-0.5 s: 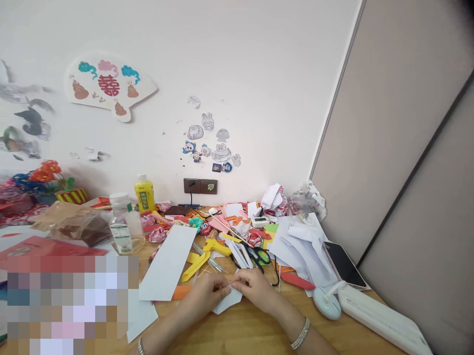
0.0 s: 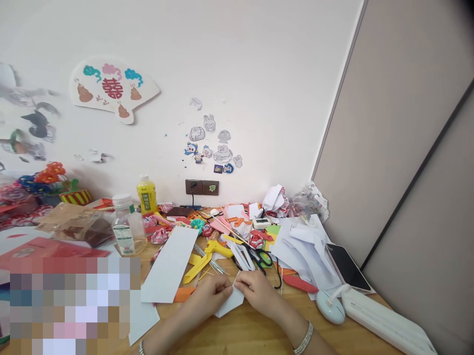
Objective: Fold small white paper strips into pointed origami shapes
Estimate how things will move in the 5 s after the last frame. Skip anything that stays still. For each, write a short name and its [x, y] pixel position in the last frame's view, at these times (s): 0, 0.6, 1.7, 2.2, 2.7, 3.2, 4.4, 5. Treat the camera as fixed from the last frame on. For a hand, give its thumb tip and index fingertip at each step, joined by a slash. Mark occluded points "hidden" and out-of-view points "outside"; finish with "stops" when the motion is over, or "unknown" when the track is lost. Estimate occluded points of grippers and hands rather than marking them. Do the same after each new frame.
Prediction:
small white paper strip: [230, 300] [230, 288] [233, 271] [232, 278] [234, 277] [234, 275] [235, 283] [232, 275]
left hand: [234, 286]/[231, 299] [232, 277]/[228, 284] [226, 268]/[230, 263] [230, 266]/[227, 274] [233, 273]/[232, 274] [232, 271]/[230, 276] [235, 280]/[233, 285] [229, 272]/[231, 275]
right hand: [236, 284]/[238, 293] [242, 266]/[241, 263] [242, 269]/[236, 265] [240, 274]/[234, 274] [239, 274]/[231, 277] [239, 274]/[232, 277] [240, 280]/[236, 286] [240, 274]/[234, 275]

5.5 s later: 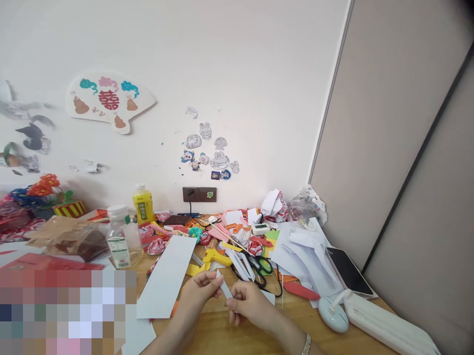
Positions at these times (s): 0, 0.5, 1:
right hand: [224, 302]/[231, 304] [221, 297]/[226, 306] [225, 292]/[227, 321]

